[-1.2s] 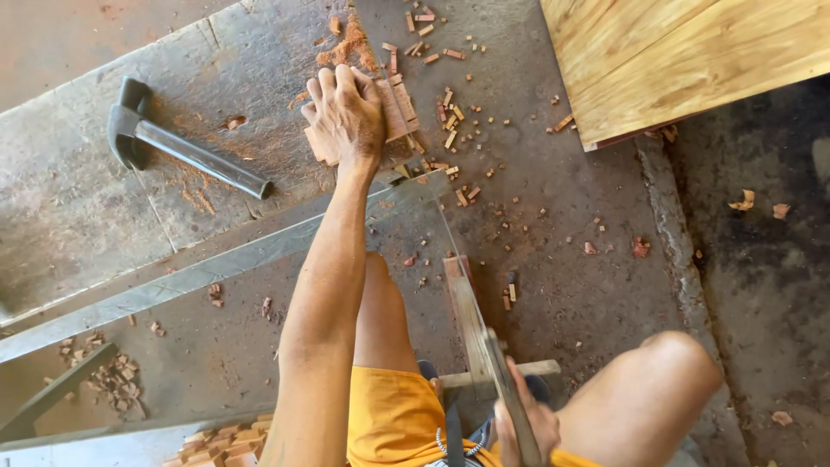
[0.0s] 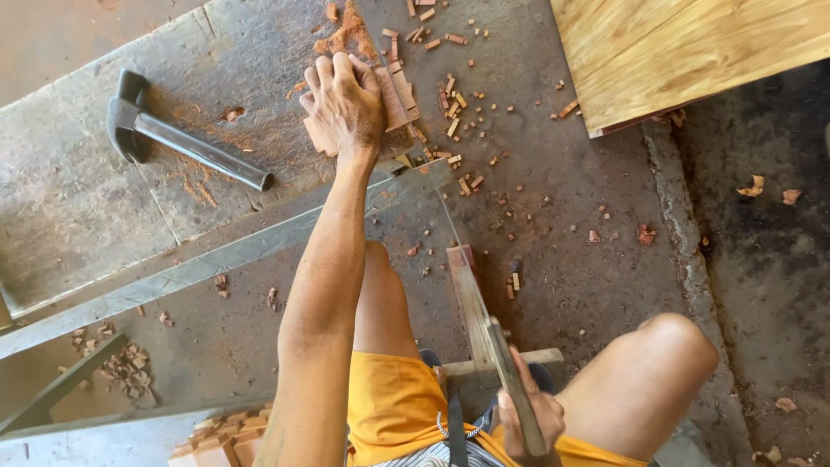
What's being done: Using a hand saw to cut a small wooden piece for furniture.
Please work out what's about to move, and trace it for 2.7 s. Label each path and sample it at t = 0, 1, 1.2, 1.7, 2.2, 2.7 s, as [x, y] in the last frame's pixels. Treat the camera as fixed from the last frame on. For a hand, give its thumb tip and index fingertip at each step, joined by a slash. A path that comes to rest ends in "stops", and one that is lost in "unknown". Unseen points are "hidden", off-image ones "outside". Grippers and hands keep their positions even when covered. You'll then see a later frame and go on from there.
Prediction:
hand saw with wooden handle: [485, 311] [431, 184] [491, 320] [463, 260] [420, 139] [401, 90]
right hand: [501, 376]/[514, 338] [457, 268]/[471, 226] [505, 386]/[518, 346] [490, 348]/[500, 309] [444, 238]/[458, 195] [427, 177]/[439, 135]

